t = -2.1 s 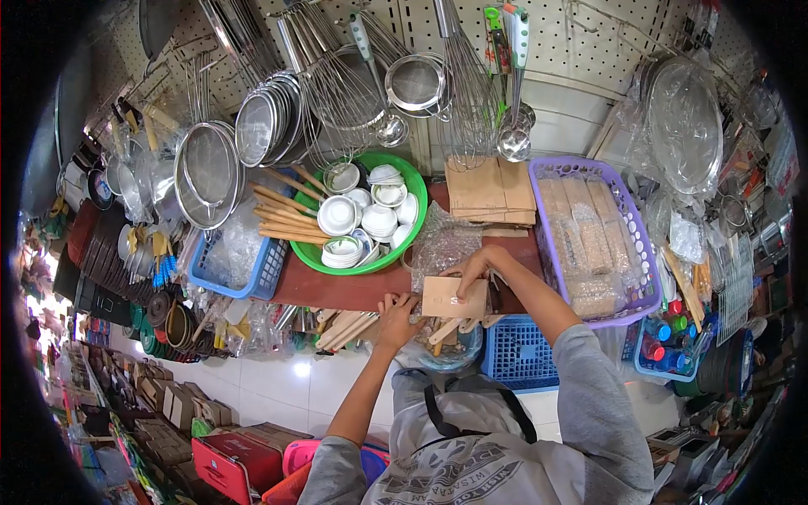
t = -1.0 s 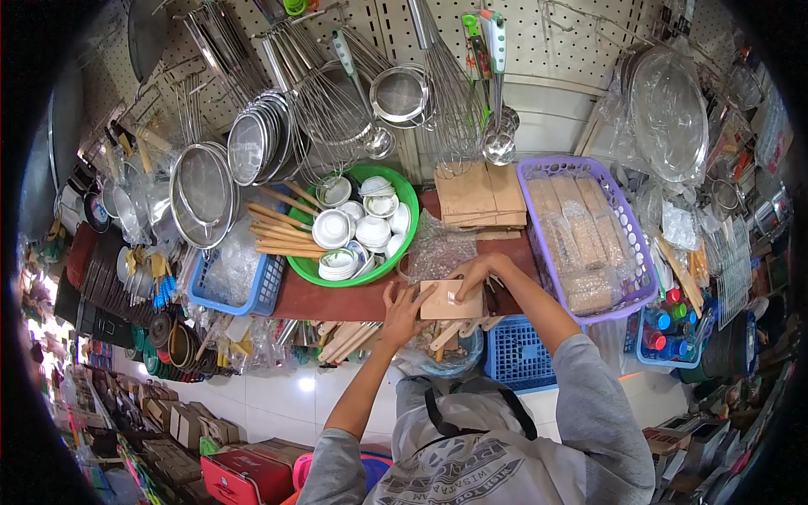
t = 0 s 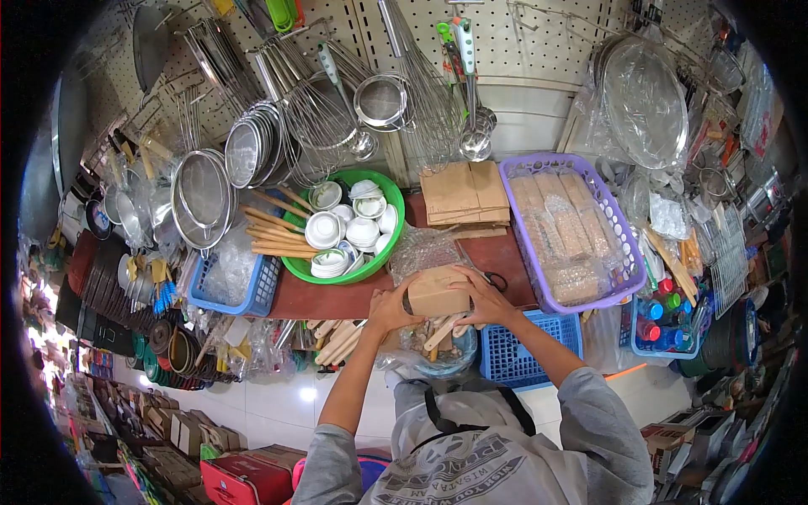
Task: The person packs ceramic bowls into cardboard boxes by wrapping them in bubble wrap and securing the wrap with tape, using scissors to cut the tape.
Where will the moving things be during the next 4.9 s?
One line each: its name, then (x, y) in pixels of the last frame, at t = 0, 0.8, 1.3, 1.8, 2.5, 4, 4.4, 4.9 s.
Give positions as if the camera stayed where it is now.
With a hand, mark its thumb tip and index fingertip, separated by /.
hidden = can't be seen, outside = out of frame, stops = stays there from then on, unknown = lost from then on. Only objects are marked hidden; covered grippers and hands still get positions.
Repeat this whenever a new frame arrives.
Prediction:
bubble wrap sheet: (427, 255) (427, 255) (428, 255) (432, 254) (431, 256) (439, 288) stops
left hand: (422, 322)/(418, 272) (425, 329)/(425, 280) (424, 331)/(422, 282) (422, 332)/(419, 282) (419, 320)/(420, 278) (423, 306)/(429, 284) (424, 306)/(423, 293) (436, 319)/(425, 274)
right hand: (458, 323)/(449, 286) (461, 323)/(453, 289) (463, 268)/(470, 261) (463, 274)/(466, 271) (459, 278)/(460, 258) (454, 316)/(441, 286) (453, 308)/(438, 281) (450, 293)/(439, 275)

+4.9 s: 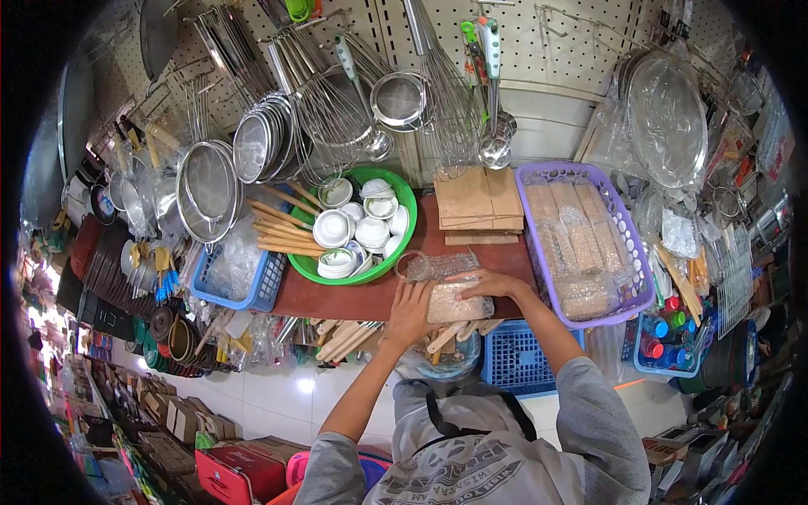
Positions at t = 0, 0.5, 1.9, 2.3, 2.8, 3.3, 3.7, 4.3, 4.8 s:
small closed cardboard box: (454, 302) (452, 289) (449, 275) (450, 275) (453, 283) (454, 290) (461, 289) (501, 301) (556, 304)
bubble wrap sheet: (452, 292) (452, 285) (448, 277) (450, 278) (452, 286) (454, 291) (460, 290) (503, 302) (557, 305)
left hand: (443, 327)/(435, 281) (441, 314)/(432, 272) (440, 285)/(430, 258) (441, 291)/(429, 258) (442, 306)/(430, 263) (444, 315)/(430, 272) (445, 316)/(439, 269) (472, 313)/(490, 268) (527, 316)/(550, 267)
right hand: (459, 301)/(449, 281) (458, 286)/(454, 259) (459, 278)/(458, 255) (458, 281)/(453, 254) (464, 301)/(457, 261) (463, 312)/(459, 271) (468, 314)/(469, 274) (515, 305)/(528, 279) (576, 310)/(591, 290)

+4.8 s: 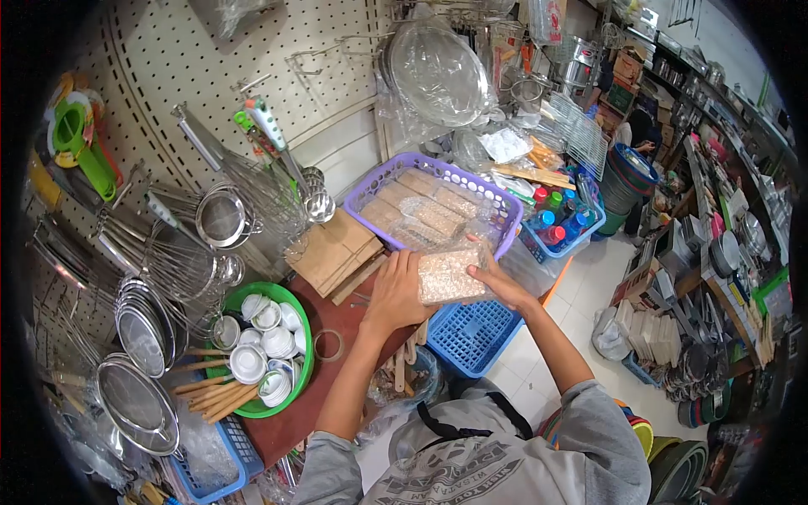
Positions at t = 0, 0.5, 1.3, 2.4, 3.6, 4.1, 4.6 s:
small closed cardboard box: (451, 275) (486, 221) (499, 198) (492, 209) stops
bubble wrap sheet: (452, 275) (487, 221) (499, 197) (492, 208) stops
left hand: (439, 302)/(423, 256) (479, 247)/(462, 201) (504, 225)/(475, 199) (496, 232)/(472, 209) (497, 233)/(473, 208) (492, 221)/(473, 209) (495, 222)/(473, 210)
right hand: (468, 266)/(467, 243) (504, 215)/(497, 199) (506, 186)/(495, 181) (493, 199)/(495, 199) (508, 202)/(499, 191) (505, 208)/(496, 195) (506, 208)/(492, 192)

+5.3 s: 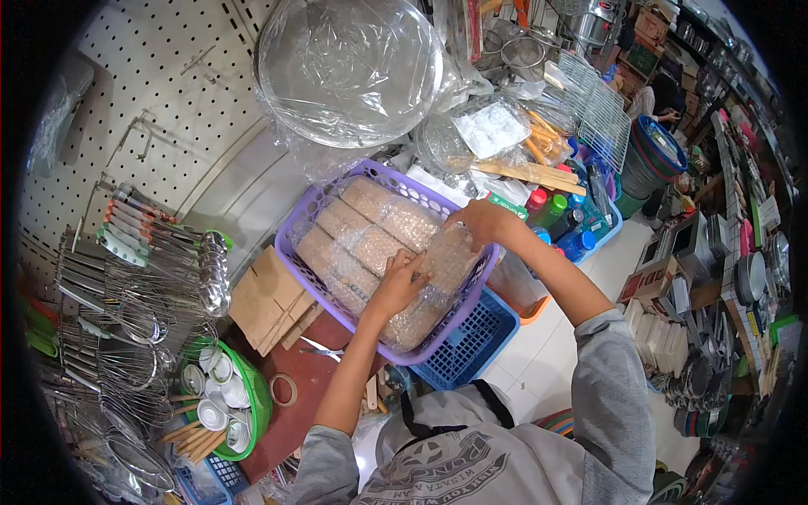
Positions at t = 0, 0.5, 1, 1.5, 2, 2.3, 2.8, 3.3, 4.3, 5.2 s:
folding cardboard box blank: (270, 300) (270, 300) (270, 300) (270, 300) (270, 300) (270, 300) (270, 300) (270, 300) (270, 312) (263, 326)
left hand: (432, 276)/(423, 252) (433, 278)/(422, 258) (433, 280)/(423, 259) (433, 281)/(427, 258) (445, 288)/(424, 255) (443, 290)/(422, 255) (439, 290)/(419, 256) (339, 351)/(330, 336) (254, 362)/(246, 348) (240, 369)/(230, 355)
right hand: (479, 252)/(447, 226) (477, 252)/(446, 231) (467, 248)/(458, 241) (463, 242)/(455, 239) (454, 240)/(453, 239) (457, 243)/(456, 242) (468, 249)/(449, 233) (353, 319)/(344, 311) (296, 311)/(278, 300) (283, 324)/(274, 319)

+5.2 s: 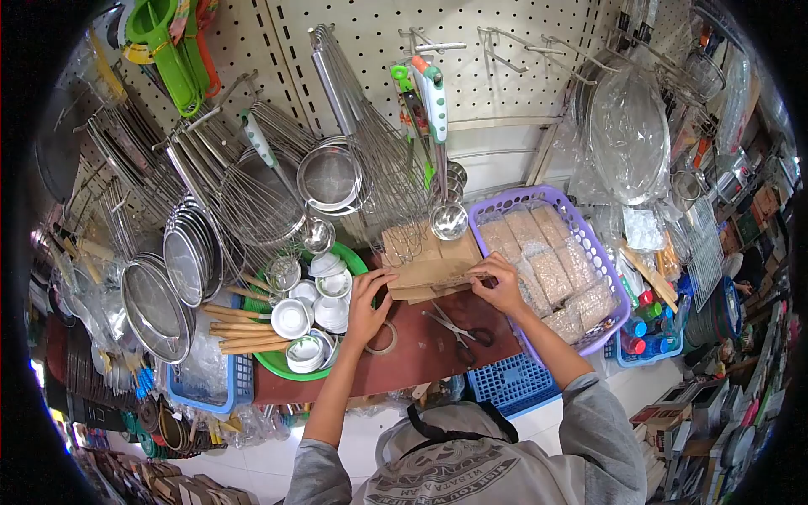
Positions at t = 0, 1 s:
folding cardboard box blank: (432, 271) (419, 314)
left hand: (389, 296)/(393, 277) (397, 349)/(370, 326)
right hand: (472, 281)/(469, 272) (458, 323)/(458, 304)

